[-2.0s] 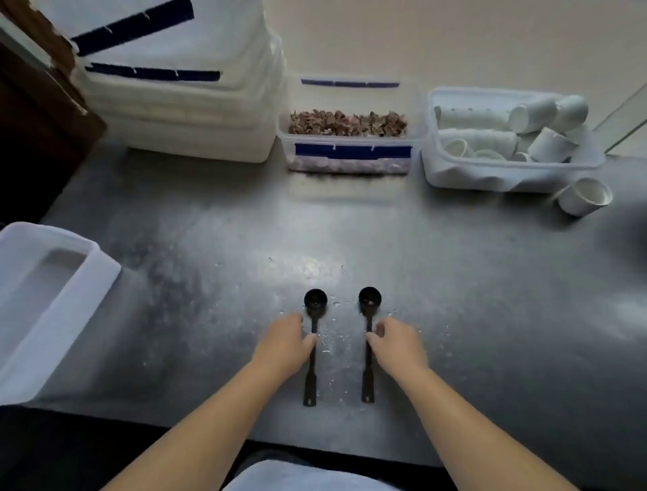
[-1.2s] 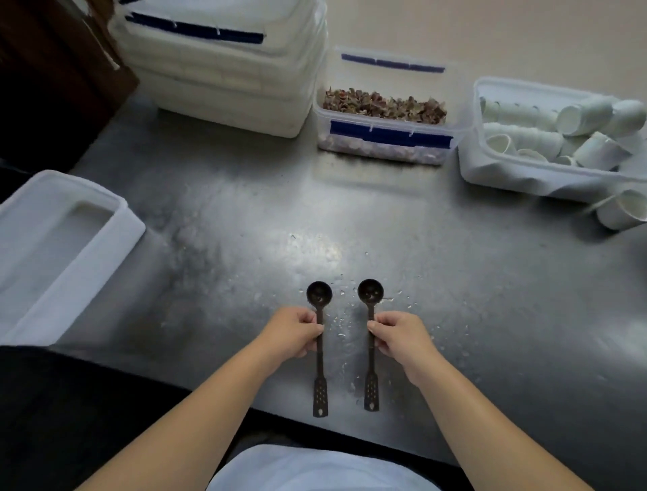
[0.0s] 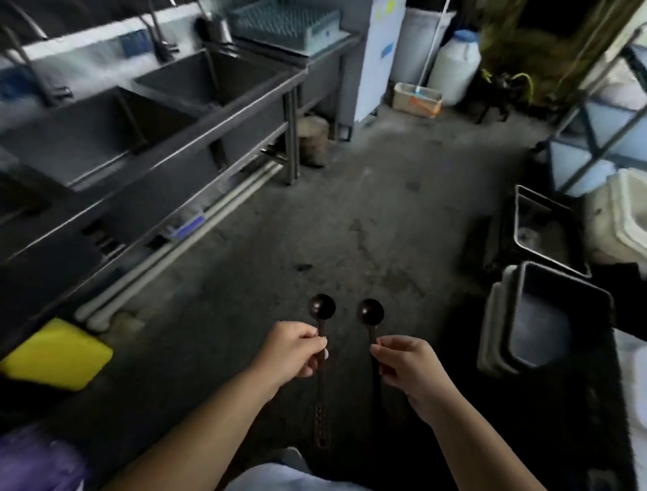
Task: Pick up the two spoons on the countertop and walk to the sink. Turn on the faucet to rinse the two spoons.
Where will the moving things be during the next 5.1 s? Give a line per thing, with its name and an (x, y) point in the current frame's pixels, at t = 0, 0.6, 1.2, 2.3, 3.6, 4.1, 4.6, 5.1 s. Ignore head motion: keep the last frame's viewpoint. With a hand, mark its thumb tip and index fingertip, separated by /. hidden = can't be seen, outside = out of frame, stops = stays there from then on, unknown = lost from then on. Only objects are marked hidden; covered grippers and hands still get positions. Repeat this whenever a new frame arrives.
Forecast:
dark long-handled spoon: (321, 368) (212, 204) (146, 117) (117, 164) (96, 128) stops
dark long-handled spoon: (374, 368) (255, 208) (179, 131) (149, 162) stops
steel faucet lever handle: (172, 47) (172, 47) (172, 47) (172, 47) (172, 47) (96, 84) (73, 95) (67, 87)
left hand: (322, 341)/(326, 351) (209, 207)/(215, 210) (148, 141)/(151, 138) (122, 180)/(123, 184) (56, 84)/(39, 89) (55, 82)/(45, 83) (55, 82)/(45, 82) (110, 131)/(109, 139)
right hand: (368, 350)/(366, 356) (247, 203)/(249, 203) (171, 133)/(169, 132) (152, 167)/(149, 164) (68, 84)/(74, 87) unknown

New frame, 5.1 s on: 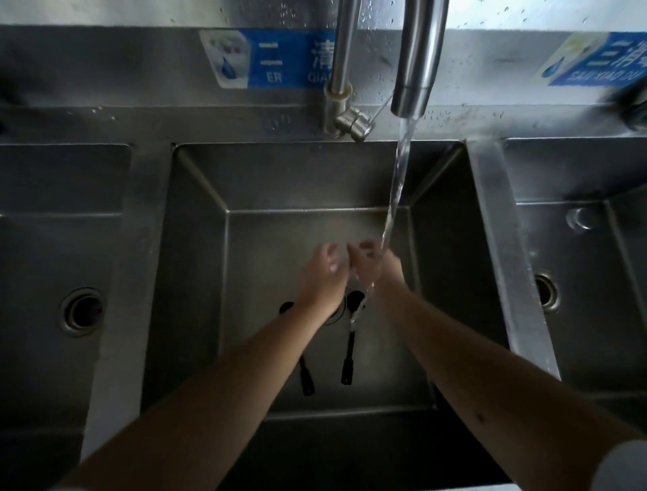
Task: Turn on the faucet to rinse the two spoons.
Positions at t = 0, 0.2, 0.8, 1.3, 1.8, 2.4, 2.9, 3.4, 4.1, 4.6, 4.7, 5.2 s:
dark long-handled spoon: (351, 339) (351, 339) (351, 353) (362, 374) (360, 334) (370, 248) (368, 349) (380, 384) (373, 258) (373, 313) (373, 337) (379, 376)
left hand: (352, 254)/(342, 250) (355, 322)/(353, 320) (345, 338)/(348, 333) (365, 321)/(367, 323) (361, 297)/(372, 305) (369, 226)/(389, 222) (370, 315)/(375, 315) (362, 330)/(370, 327) (372, 237)/(384, 248) (376, 274)/(386, 278) (378, 293)/(386, 298) (374, 342)/(384, 342)
right hand: (346, 243)/(355, 248) (345, 309)/(349, 313) (342, 349)/(345, 351) (358, 360)/(350, 362) (357, 318)/(348, 316) (367, 239)/(353, 239) (358, 336)/(352, 339) (376, 372)/(362, 383) (369, 246)/(346, 251) (371, 296)/(354, 297) (370, 322)/(352, 329) (379, 359)/(360, 366)

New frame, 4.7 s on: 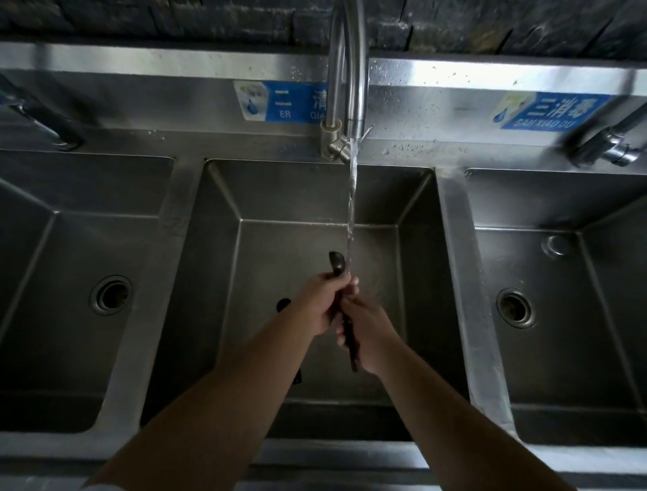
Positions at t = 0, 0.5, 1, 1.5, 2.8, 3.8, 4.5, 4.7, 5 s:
dark long-handled spoon: (284, 306) (284, 306) (284, 306) (284, 306) (284, 306) (284, 306) (290, 342) (303, 343) (333, 349)
dark long-handled spoon: (345, 312) (349, 346) (368, 357) (464, 356) (507, 356) (504, 326) stops
left hand: (352, 279)/(359, 283) (347, 319)/(356, 320) (367, 339)/(377, 337) (465, 332)/(464, 329) (512, 341)/(499, 335) (316, 299)/(316, 292) (291, 324)/(287, 327) (303, 322)/(301, 326) (331, 308)/(334, 301)
right hand: (343, 300)/(329, 305) (350, 332)/(333, 336) (366, 347)/(353, 348) (465, 346)/(457, 342) (515, 347)/(516, 356) (331, 282)/(323, 289) (288, 334)/(287, 338) (299, 333)/(291, 334) (329, 330)/(321, 332)

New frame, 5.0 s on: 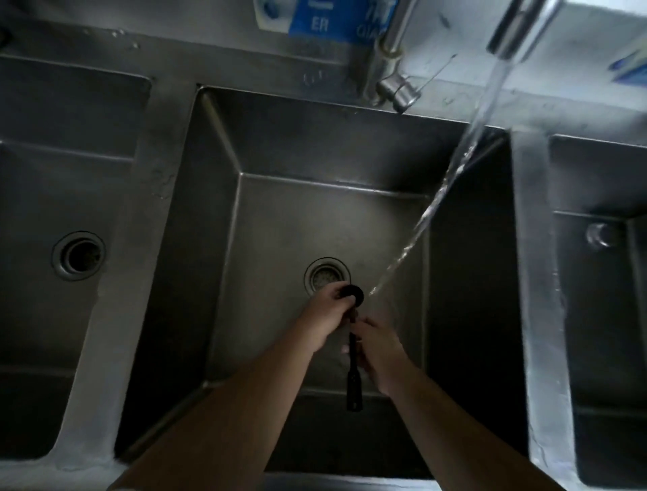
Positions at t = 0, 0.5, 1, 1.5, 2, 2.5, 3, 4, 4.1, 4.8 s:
dark long-handled spoon: (353, 346) (378, 353) (375, 350) (374, 329) (389, 251) (390, 254) (381, 354) (410, 223) (417, 211) (388, 353)
left hand: (352, 297)/(356, 288) (374, 296)/(375, 302) (361, 293)/(362, 301) (381, 289)/(388, 303) (390, 227)/(410, 216) (393, 222)/(413, 218) (388, 315)/(394, 321) (417, 189)/(435, 184) (427, 177)/(442, 171) (401, 302)/(395, 288)
right hand: (351, 325)/(341, 327) (371, 330)/(365, 338) (369, 325)/(360, 333) (375, 303)/(362, 303) (389, 235)/(377, 227) (392, 236)/(378, 232) (373, 332)/(366, 336) (408, 208)/(392, 191) (413, 194)/(401, 176) (378, 332)/(366, 334)

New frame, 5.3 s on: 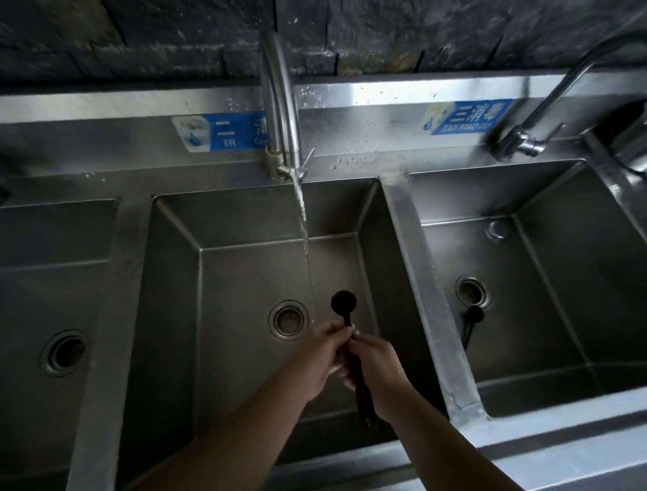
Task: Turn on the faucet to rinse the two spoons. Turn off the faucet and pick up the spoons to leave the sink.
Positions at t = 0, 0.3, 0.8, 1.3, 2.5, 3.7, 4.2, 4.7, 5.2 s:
dark long-handled spoon: (355, 358) (404, 336) (493, 316) (457, 339) (461, 317) stops
left hand: (352, 331)/(358, 335) (405, 304)/(403, 304) (493, 300)/(492, 296) (461, 325)/(458, 322) (487, 286)/(477, 270) (272, 229)/(267, 187) (280, 185)/(284, 141) (282, 187)/(285, 141) (275, 192)/(286, 140)
right hand: (349, 340)/(335, 349) (402, 319)/(398, 315) (496, 308)/(495, 304) (463, 334)/(459, 337) (475, 308)/(474, 303) (273, 228)/(283, 218) unknown

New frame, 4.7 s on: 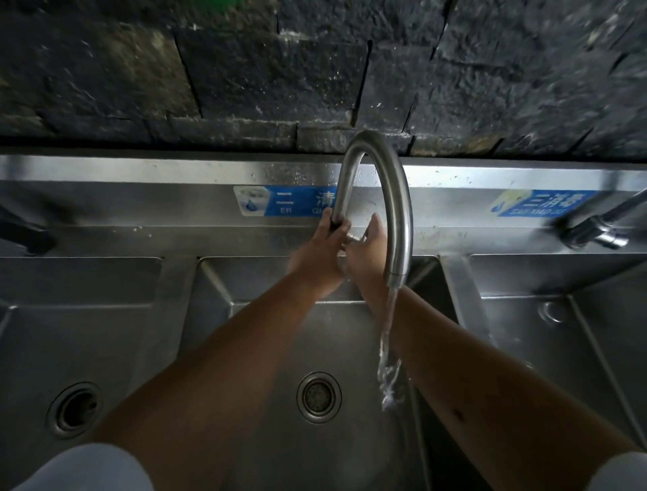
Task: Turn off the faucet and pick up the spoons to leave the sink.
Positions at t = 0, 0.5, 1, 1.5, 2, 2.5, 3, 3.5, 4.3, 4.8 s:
dark long-handled spoon: (526, 427) (526, 427) (526, 427) (526, 427) (526, 427) (526, 427) (526, 427) (511, 429) outside outside
dark long-handled spoon: (539, 453) (539, 453) (539, 453) (539, 453) (539, 453) (539, 453) (539, 453) (523, 444) outside outside
left hand: (340, 266)/(349, 219) (331, 270)/(350, 218) (349, 274)/(349, 246) (377, 428)/(370, 356) outside/(451, 399) (616, 480)/(589, 415) (540, 446)/(514, 419) (504, 421)/(496, 417) (638, 441)/outside outside
right hand: (356, 235)/(366, 219) (351, 241)/(362, 220) (363, 273)/(362, 245) (381, 449)/(403, 367) outside/(494, 419) (600, 485)/(601, 424) (537, 451)/(542, 436) (521, 435)/(522, 437) outside outside

